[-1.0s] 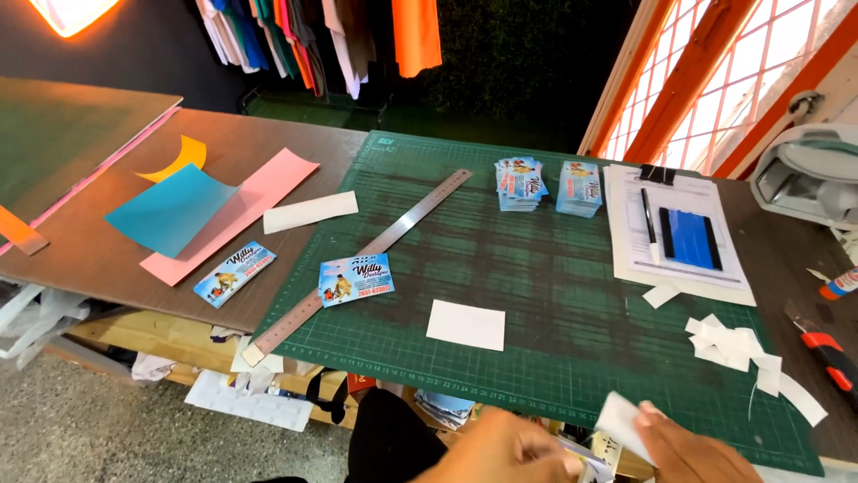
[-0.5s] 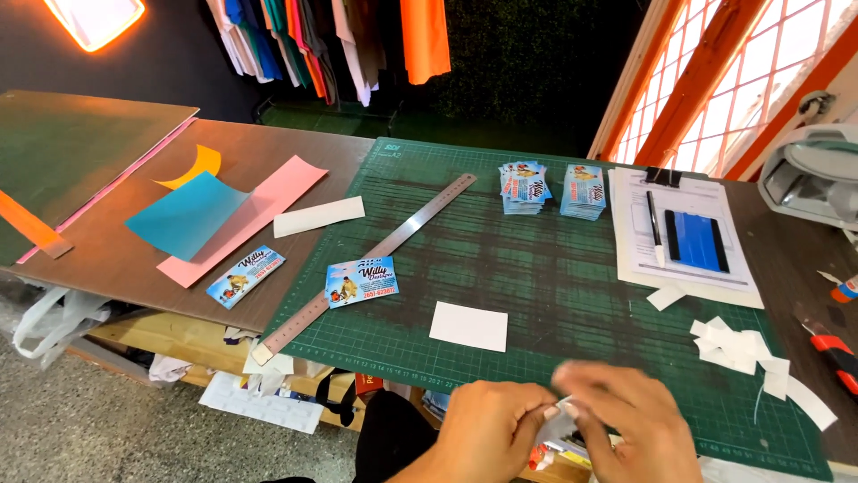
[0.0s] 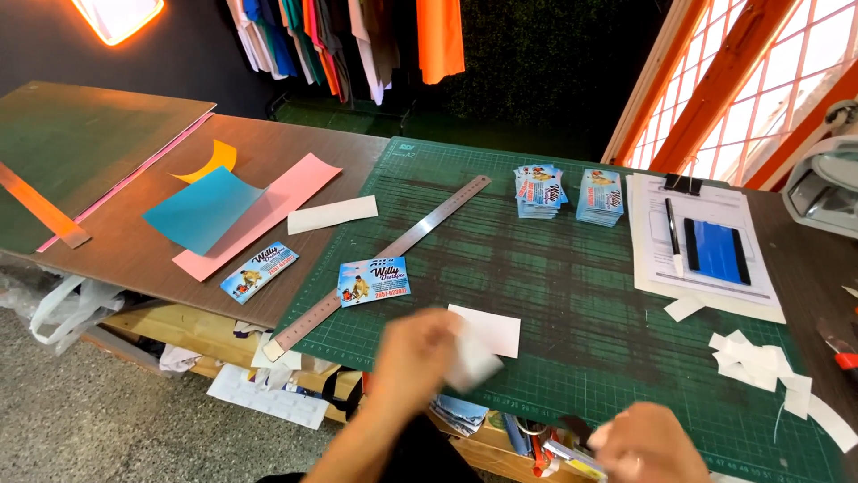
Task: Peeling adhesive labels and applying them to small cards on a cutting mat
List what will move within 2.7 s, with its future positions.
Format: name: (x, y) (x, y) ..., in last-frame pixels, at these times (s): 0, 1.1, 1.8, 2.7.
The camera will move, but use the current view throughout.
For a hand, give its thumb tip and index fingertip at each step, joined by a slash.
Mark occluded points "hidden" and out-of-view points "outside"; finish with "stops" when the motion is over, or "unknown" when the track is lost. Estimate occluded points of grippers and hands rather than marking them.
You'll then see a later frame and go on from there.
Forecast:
white square adhesive label sheet: (472, 360) (379, 335) stops
small white adhesive strip: (599, 437) hidden (517, 376) (541, 395)
left hand: (453, 340)/(469, 337) (504, 377)/(518, 371) (512, 366)/(528, 369) (530, 377)/(537, 395)
right hand: (595, 438)/(590, 430) (524, 370)/(507, 369) (534, 363)/(520, 368) (547, 383)/(552, 386)

